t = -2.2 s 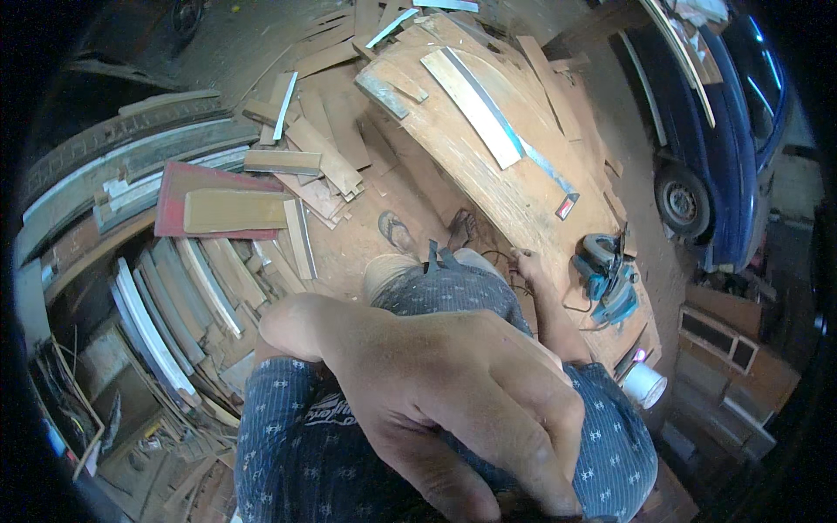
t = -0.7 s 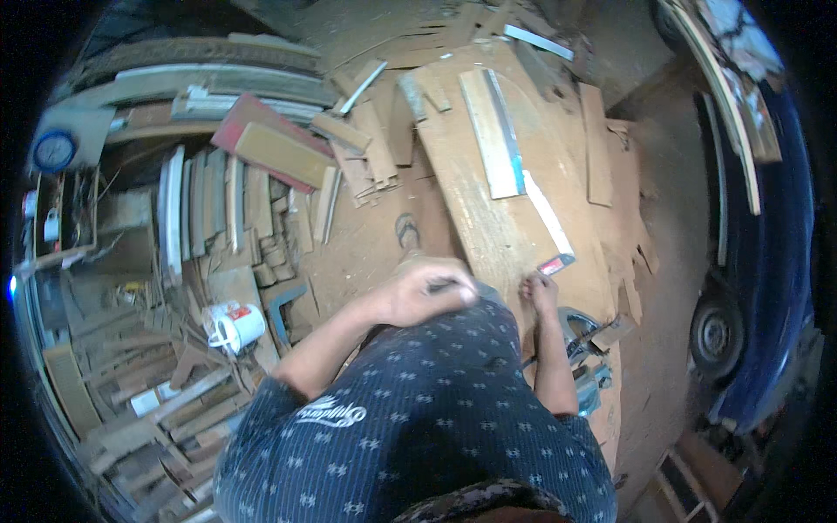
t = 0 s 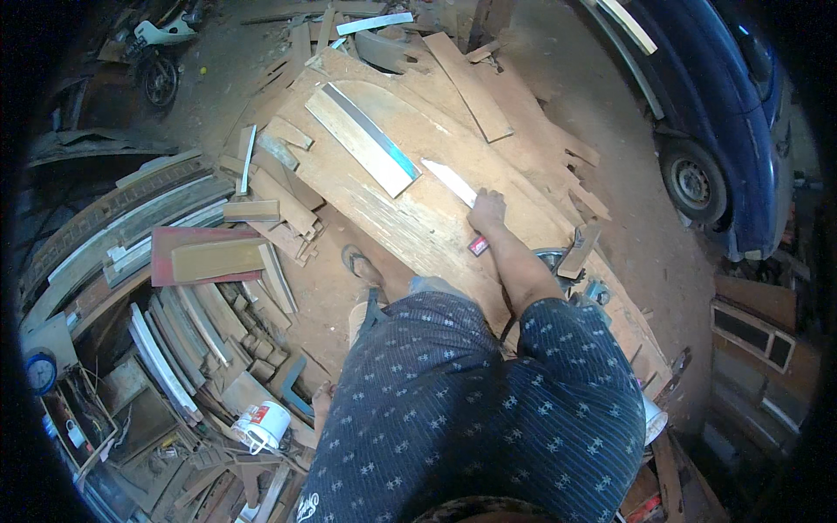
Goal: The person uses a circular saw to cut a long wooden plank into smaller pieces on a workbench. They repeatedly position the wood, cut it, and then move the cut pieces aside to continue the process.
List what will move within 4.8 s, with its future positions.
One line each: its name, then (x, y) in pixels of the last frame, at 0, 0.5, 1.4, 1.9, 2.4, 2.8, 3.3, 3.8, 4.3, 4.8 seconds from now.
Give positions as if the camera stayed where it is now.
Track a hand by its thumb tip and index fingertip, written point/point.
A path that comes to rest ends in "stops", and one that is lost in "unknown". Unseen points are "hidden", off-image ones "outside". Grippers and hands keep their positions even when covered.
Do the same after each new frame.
metal try square with red label: (464, 194) (599, 188) (598, 365) stops
teal circular saw with wooden fence: (560, 267) (560, 267) (560, 267) (541, 269) (549, 248) (478, 260) (479, 262) (477, 259) (475, 262) (472, 255)
left hand: (329, 381)/(334, 386) (306, 335)/(310, 341) (338, 262)/(339, 263) (340, 319)/(343, 324) (361, 285)/(362, 284) (417, 260)/(409, 245) (426, 262)/(411, 243) (429, 258)/(413, 244) (428, 259)/(412, 244) (420, 258)/(405, 241)
right hand: (477, 208)/(481, 193) (576, 197)/(601, 184) (499, 312)/(496, 307) (500, 308)/(504, 295) (541, 277)/(552, 257) (487, 334)/(495, 309) (485, 340)/(495, 317) (480, 343)/(490, 317) (477, 343)/(488, 314) (473, 343)/(479, 316)

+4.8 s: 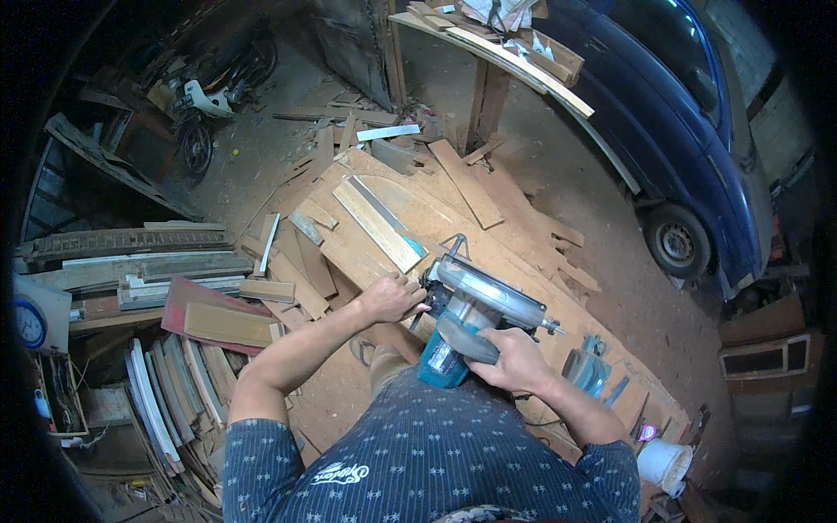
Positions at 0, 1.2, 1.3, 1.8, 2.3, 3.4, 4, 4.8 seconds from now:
teal circular saw with wooden fence: (471, 311) (469, 309) (469, 312) (470, 302) (480, 312) (476, 294) (476, 314) (477, 311)
left hand: (426, 310)/(413, 296) (424, 290)/(413, 302) (417, 289)/(419, 304) (425, 254)/(447, 283) (454, 264)/(470, 281) (443, 240)/(455, 240) (455, 258)/(464, 260) (456, 256)/(464, 258)
right hand: (474, 363)/(477, 340) (454, 369)/(460, 340) (449, 372)/(451, 335) (460, 372)/(452, 356) (498, 424)/(484, 416) (519, 291)/(520, 293) (526, 291)/(518, 293) (512, 280)/(501, 279)

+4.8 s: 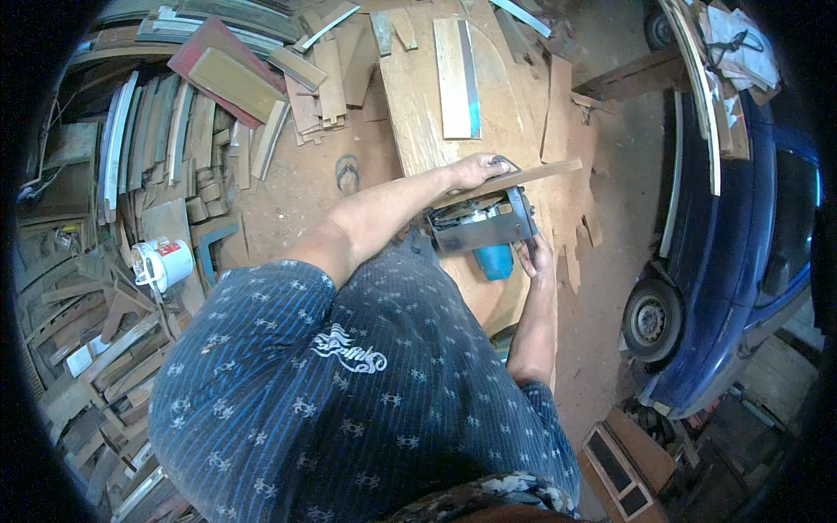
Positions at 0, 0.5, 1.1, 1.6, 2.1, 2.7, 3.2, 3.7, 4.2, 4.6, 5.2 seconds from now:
teal circular saw with wooden fence: (481, 225) (480, 222) (476, 217) (482, 223) (486, 206) (511, 205) (521, 219) (534, 211) (531, 211) (531, 221) (526, 227)
left hand: (509, 168)/(513, 174) (502, 163)/(507, 169) (497, 159)/(500, 163) (524, 171)/(519, 175) (502, 146)/(498, 169) (500, 200)/(492, 202) (502, 224)/(488, 218) (523, 209)/(517, 204) (523, 213)/(516, 207) (538, 218)/(518, 211) (549, 205)/(508, 192)
right hand: (533, 228)/(524, 218) (532, 226)/(520, 216) (521, 212)/(519, 223) (526, 224)/(520, 235) (516, 242)/(506, 238) (526, 243)/(518, 246) (496, 228)/(480, 229) (508, 212)/(502, 220) (508, 220)/(512, 228) (506, 249)/(523, 253) (487, 241)/(500, 248)

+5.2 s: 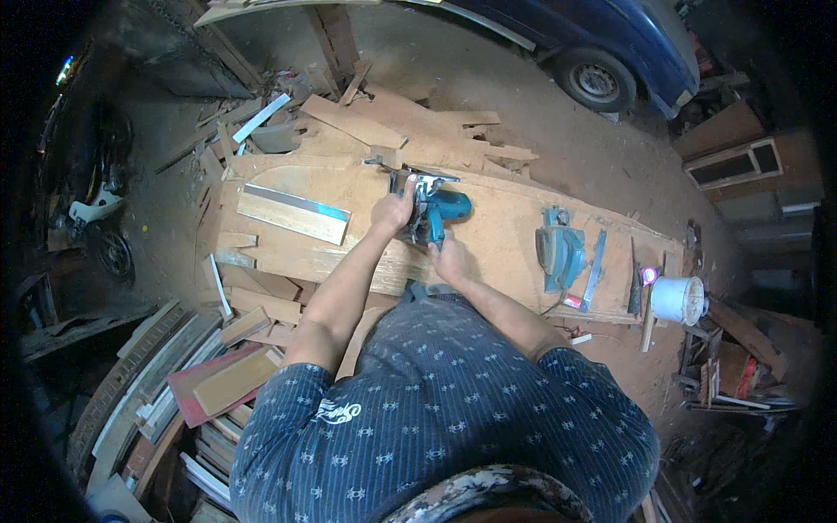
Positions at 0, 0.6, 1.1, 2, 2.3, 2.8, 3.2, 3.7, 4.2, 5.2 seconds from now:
teal circular saw with wooden fence: (432, 205) (430, 202) (430, 204) (424, 200) (422, 199) (423, 202) (429, 193) (383, 214) (371, 242) (301, 262)
left hand: (413, 179)/(397, 209) (404, 171)/(409, 194) (417, 190)/(404, 182) (271, 507)/outside outside (387, 493)/(387, 472) (399, 245)/(400, 225) (359, 244)/(357, 250) (331, 261)/(329, 260) (325, 289)/(331, 290)
right hand: (431, 247)/(444, 236) (404, 240)/(421, 242) (413, 223)/(409, 239) (418, 218)/(408, 225) (422, 220)/(409, 222) (440, 197)/(438, 215) (442, 170)/(439, 179) (379, 232)/(374, 239) (406, 203)/(399, 213) (311, 249)/(311, 257)

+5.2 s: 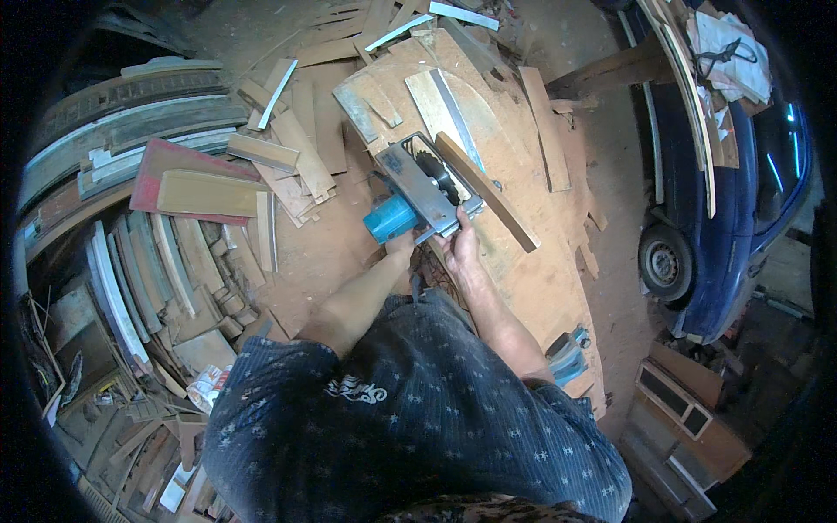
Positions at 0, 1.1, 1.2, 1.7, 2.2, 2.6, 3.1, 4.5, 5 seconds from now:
teal circular saw with wooden fence: (421, 191) (422, 185) (422, 183) (401, 176) (400, 177) (411, 176) (418, 179) (412, 174) (407, 170)
pale plank with blue-grey edge stripe: (441, 115) (441, 115) (441, 115) (430, 127) (460, 155) (497, 198) (562, 265) (486, 253) (479, 241)
left hand: (407, 224)/(409, 228) (372, 205)/(377, 204) (382, 202)/(379, 202) (363, 196)/(369, 202) (361, 197)/(366, 201) (369, 199)/(370, 201) (384, 208)/(370, 204) (415, 202)/(412, 211) (411, 192)/(406, 202)
right hand: (462, 208)/(447, 207) (466, 206)/(447, 203) (463, 214)/(447, 212) (461, 198)/(473, 183) (493, 233)/(508, 210) (505, 267)/(528, 244) (591, 345)/(559, 320) (529, 332)/(544, 299) (519, 321)/(531, 289)

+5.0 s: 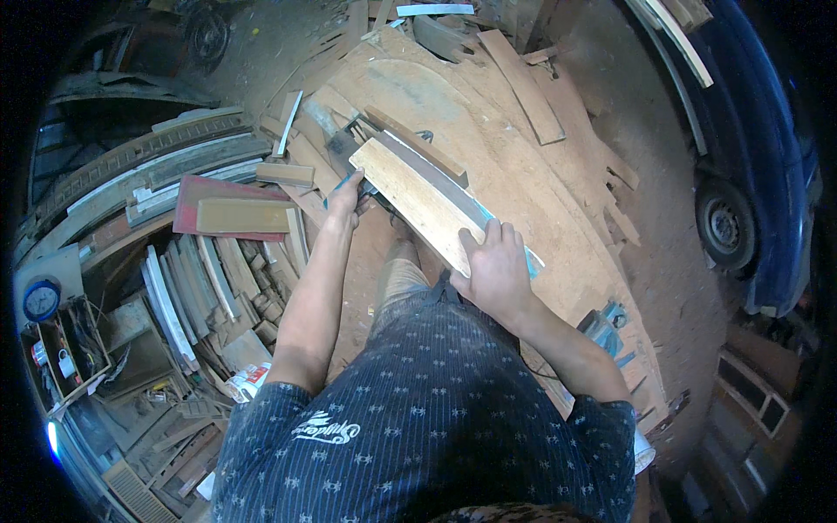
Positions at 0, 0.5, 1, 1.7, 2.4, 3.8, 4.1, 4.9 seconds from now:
teal circular saw with wooden fence: (351, 150) (345, 142) (357, 178) (368, 186) (368, 186) (376, 172) (383, 171) (360, 175)
pale plank with blue-grey edge stripe: (434, 203) (426, 191) (409, 175) (386, 152) (372, 146) (362, 128) (368, 124) (352, 127)
left hand: (361, 170)/(363, 181) (362, 163)/(365, 177) (362, 163)/(369, 178) (377, 165)/(359, 168) (360, 151)/(346, 154) (362, 139)/(355, 141) (367, 142)/(348, 142) (357, 132)/(345, 135)
right hand: (459, 275)/(468, 234) (448, 257)/(456, 222) (424, 232)/(437, 206) (397, 199)/(405, 184) (396, 210)/(395, 204) (383, 199)/(384, 191) (388, 198)/(392, 190) (365, 184)/(371, 176)

